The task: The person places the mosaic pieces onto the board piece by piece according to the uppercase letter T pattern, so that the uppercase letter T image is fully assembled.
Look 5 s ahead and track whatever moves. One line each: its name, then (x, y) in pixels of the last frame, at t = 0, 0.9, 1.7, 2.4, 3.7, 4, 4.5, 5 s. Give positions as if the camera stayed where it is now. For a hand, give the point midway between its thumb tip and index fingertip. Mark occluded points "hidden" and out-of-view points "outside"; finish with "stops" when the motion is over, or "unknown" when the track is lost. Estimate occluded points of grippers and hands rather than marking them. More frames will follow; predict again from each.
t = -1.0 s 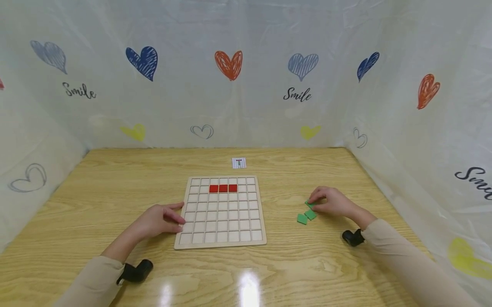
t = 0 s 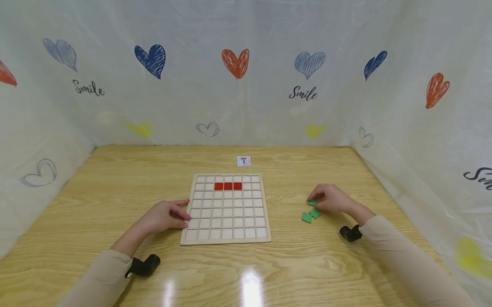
green square mosaic tile: (312, 203) (286, 198) (266, 198) (247, 196) (228, 196) stops
right hand: (311, 205) (283, 201) (263, 201) (245, 198) (224, 197) (224, 197) (239, 199) (264, 205)

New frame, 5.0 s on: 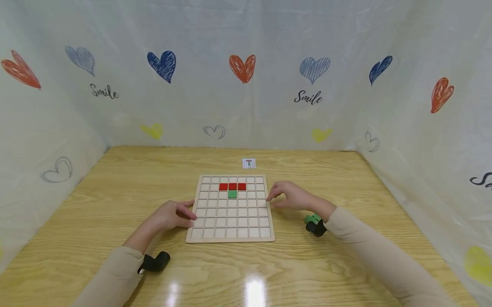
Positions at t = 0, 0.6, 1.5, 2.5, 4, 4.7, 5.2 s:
green square mosaic tile: (316, 217) (316, 217) (318, 217) (315, 214) (269, 202) (253, 199) (243, 199)
right hand: (268, 206) (292, 211) (315, 221) (312, 216) (265, 206) (249, 203) (238, 203)

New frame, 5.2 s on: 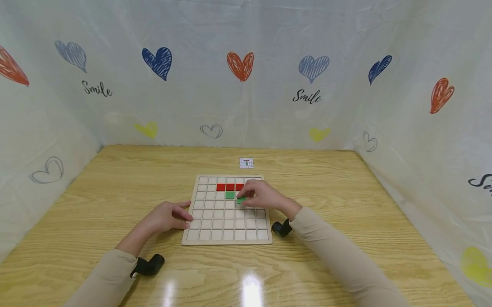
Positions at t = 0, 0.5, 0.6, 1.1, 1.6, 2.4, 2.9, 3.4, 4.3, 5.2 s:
green square mosaic tile: (241, 200) (233, 201) (232, 201) (229, 205) stops
right hand: (236, 204) (228, 205) (227, 206) (224, 208) (227, 207) (242, 207) (255, 210) (270, 213) (292, 220) (304, 228)

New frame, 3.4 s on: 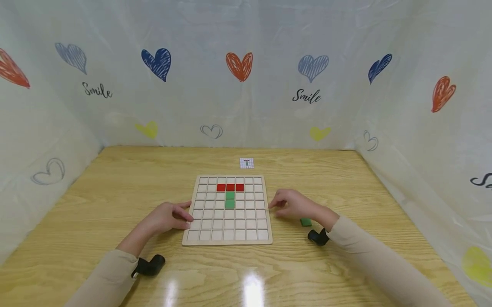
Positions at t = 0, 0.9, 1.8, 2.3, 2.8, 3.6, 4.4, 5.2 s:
green square mosaic tile: (306, 223) hidden (306, 223) (299, 222) (284, 215) (266, 210) (248, 209) (233, 212)
right hand: (270, 213) (292, 221) (304, 228) (296, 226) (280, 219) (262, 214) (244, 213) (228, 216)

